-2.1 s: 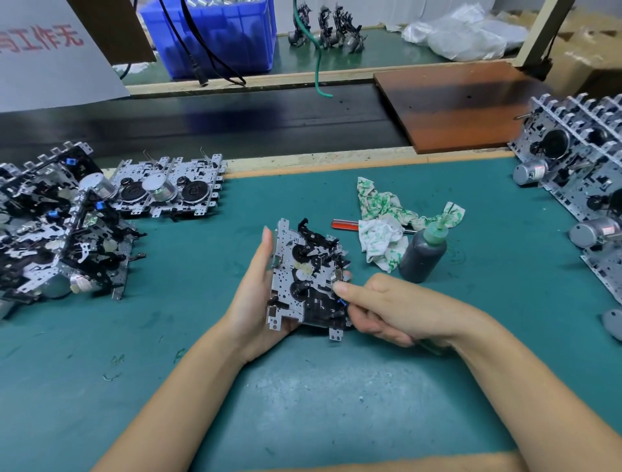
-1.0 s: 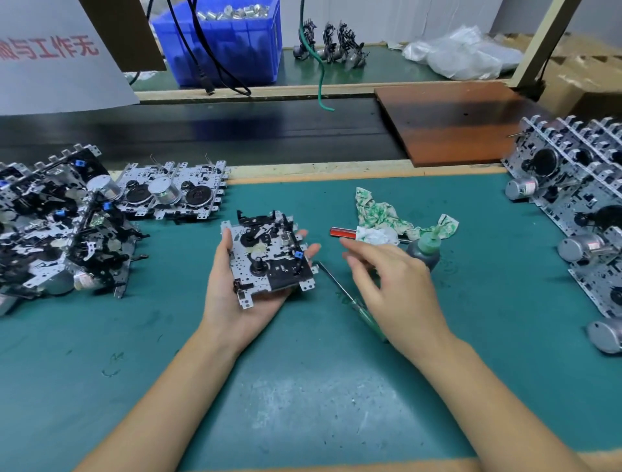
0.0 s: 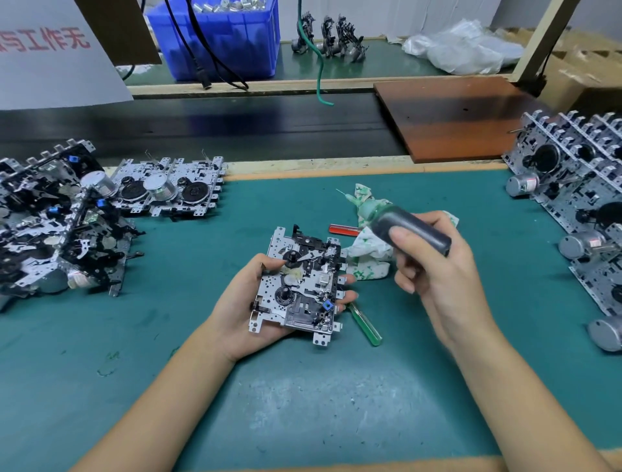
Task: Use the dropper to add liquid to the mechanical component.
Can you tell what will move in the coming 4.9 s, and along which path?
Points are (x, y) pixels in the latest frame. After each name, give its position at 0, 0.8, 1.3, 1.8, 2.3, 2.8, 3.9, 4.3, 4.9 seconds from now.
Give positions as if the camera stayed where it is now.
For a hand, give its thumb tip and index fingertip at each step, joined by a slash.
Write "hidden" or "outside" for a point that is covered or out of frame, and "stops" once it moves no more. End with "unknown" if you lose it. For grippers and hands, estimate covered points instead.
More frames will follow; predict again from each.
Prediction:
metal cassette mechanism: (300, 284) (299, 285) (299, 284) (298, 284) (298, 287) (293, 308) (335, 286) stops
dark dropper bottle with green cap: (403, 229) (411, 244) (405, 247) (419, 227) (427, 243) stops
left hand: (303, 270)/(346, 265) (298, 265)/(344, 266) (298, 267)/(345, 263) (295, 259)/(343, 264) (293, 246)/(342, 258) (286, 251)/(335, 285) (332, 329)/(278, 321) (335, 329)/(274, 324) (330, 317)/(274, 327)
right hand: (392, 235)/(408, 232) (415, 219)/(405, 240) (404, 219)/(397, 240) (421, 218)/(410, 217) (406, 240)/(439, 218) (349, 325)/(356, 250) (360, 318)/(389, 299) (364, 312)/(396, 307) (356, 332)/(393, 312)

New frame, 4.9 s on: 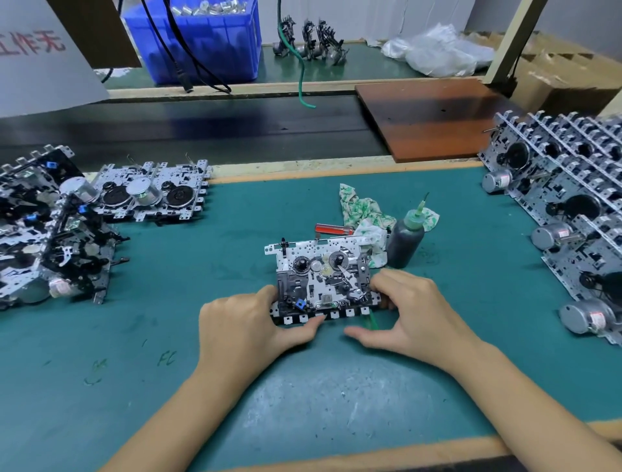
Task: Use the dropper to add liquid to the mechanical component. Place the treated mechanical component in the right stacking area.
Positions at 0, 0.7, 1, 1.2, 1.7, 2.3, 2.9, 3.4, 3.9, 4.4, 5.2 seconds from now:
metal cassette mechanism: (324, 280) (329, 291) (329, 289) (330, 292) (328, 292) (329, 292) (308, 292) (292, 303) (297, 306) (303, 308) (304, 307)
left hand: (318, 314)/(264, 326) (327, 347)/(271, 342) (320, 343)/(271, 337) (324, 350)/(277, 344) (312, 328)/(265, 338) (326, 344)/(265, 335) (276, 296)/(248, 315) (230, 264)/(217, 317) (220, 265)/(212, 309) (329, 286)/(326, 281) (331, 285)/(337, 278)
right hand: (344, 327)/(379, 306) (346, 328)/(387, 308) (351, 327)/(386, 307) (347, 325)/(387, 305) (354, 337)/(390, 315) (353, 328)/(393, 316) (359, 286)/(382, 312) (331, 289)/(371, 321) (331, 300)/(363, 296) (315, 314)/(316, 282) (316, 313)/(315, 279)

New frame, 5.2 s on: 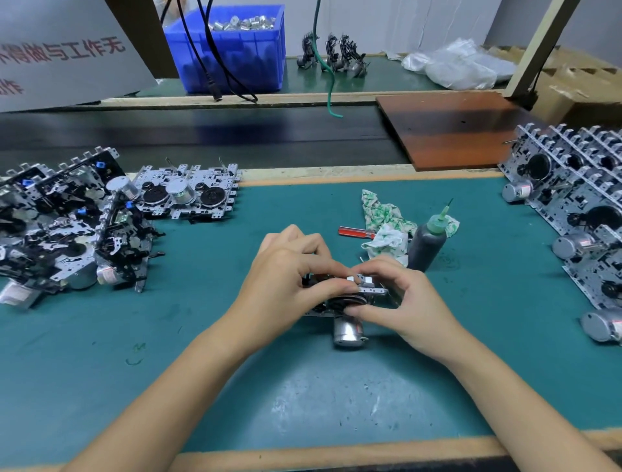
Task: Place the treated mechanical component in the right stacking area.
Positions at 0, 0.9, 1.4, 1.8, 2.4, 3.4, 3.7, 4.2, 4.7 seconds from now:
metal cassette mechanism: (332, 301) (335, 300) (327, 300) (481, 313) (533, 260) (499, 186) (502, 174) (506, 172) (507, 178)
left hand: (360, 280)/(364, 274) (358, 282)/(362, 277) (315, 279)/(318, 275) (473, 269)/(472, 252) (530, 210)/(535, 205) (484, 216)/(491, 216) (524, 223)/(500, 188) (522, 216)/(508, 177) (460, 216)/(470, 188)
right hand: (342, 309)/(342, 276) (352, 317)/(351, 258) (310, 279)/(343, 269) (488, 290)/(561, 294) (531, 217)/(569, 239) (515, 169)/(528, 174) (530, 158)/(543, 166) (527, 167)/(559, 153) (454, 169)/(460, 186)

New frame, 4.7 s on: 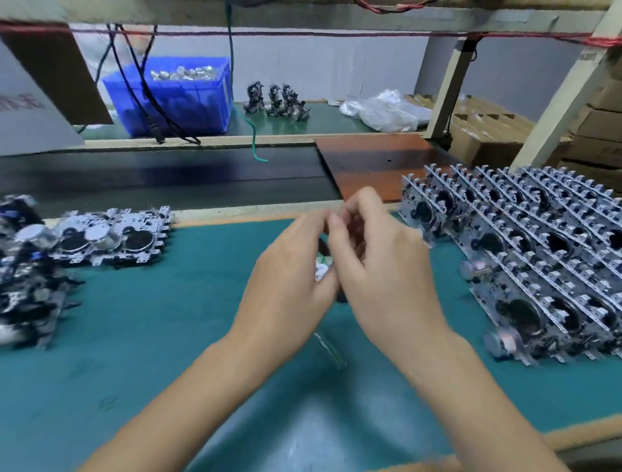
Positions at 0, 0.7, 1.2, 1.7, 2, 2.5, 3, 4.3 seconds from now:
metal cassette mechanism: (37, 295) (13, 303) (149, 289) (261, 322) (261, 323) (268, 326) (271, 347) (263, 349)
left hand: (342, 255)/(352, 230) (1, 285)/outside (117, 286)/(140, 254) (254, 369)/(222, 263) (251, 371)/(236, 291) (254, 367)/(244, 298) (252, 403)/(247, 308) (253, 406)/(249, 302)
right hand: (328, 216)/(338, 230) (34, 277)/outside (167, 274)/(148, 261) (285, 342)/(281, 340) (269, 350)/(278, 341) (307, 307)/(307, 310) (312, 300)/(308, 308) (271, 396)/(278, 314)

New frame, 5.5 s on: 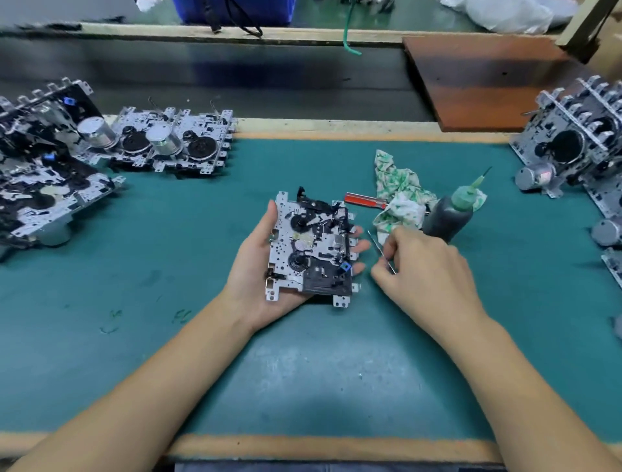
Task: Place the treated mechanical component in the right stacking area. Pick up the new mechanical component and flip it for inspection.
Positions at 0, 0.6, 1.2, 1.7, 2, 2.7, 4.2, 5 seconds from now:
metal cassette mechanism: (313, 248) (317, 254) (317, 253) (321, 253) (321, 253) (324, 248) (323, 253) (326, 245)
green-handled screwdriver: (394, 271) (399, 289) (399, 297) (403, 309) (406, 306) (410, 297) (414, 304) (411, 288)
left hand: (288, 198)/(354, 220) (294, 204)/(356, 229) (296, 204)/(360, 229) (298, 201)/(360, 231) (301, 202)/(360, 233) (270, 190)/(358, 224) (298, 204)/(354, 232) (274, 188)/(359, 214)
right hand: (380, 256)/(389, 254) (358, 252)/(374, 291) (347, 262)/(358, 305) (350, 263)/(381, 312) (350, 263)/(395, 309) (356, 244)/(397, 291) (349, 260)/(401, 303) (366, 236)/(391, 276)

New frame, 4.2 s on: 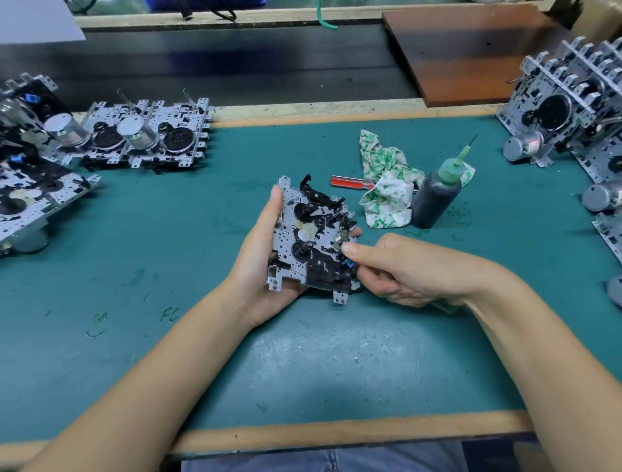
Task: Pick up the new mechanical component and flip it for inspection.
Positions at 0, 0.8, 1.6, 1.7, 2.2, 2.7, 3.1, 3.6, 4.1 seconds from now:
metal cassette mechanism: (312, 239) (313, 230) (303, 234) (304, 233) (303, 239) (305, 234) (287, 242) (297, 286) (293, 289)
green-handled screwdriver: (406, 283) (402, 266) (392, 281) (393, 280) (394, 282) (392, 280) (401, 240) (420, 257) (442, 277)
left hand: (282, 190)/(342, 215) (254, 174)/(345, 196) (271, 185)/(342, 210) (273, 187)/(341, 210) (280, 189)/(341, 213) (279, 186)/(342, 212) (283, 187)/(337, 216) (313, 228)/(354, 265) (302, 223)/(339, 256)
right hand: (338, 243)/(393, 284) (354, 218)/(382, 257) (335, 237)/(374, 284) (333, 236)/(373, 282) (330, 243)/(382, 281) (332, 239)/(369, 295) (369, 218)/(362, 218) (362, 294)/(362, 248) (355, 308)/(356, 264)

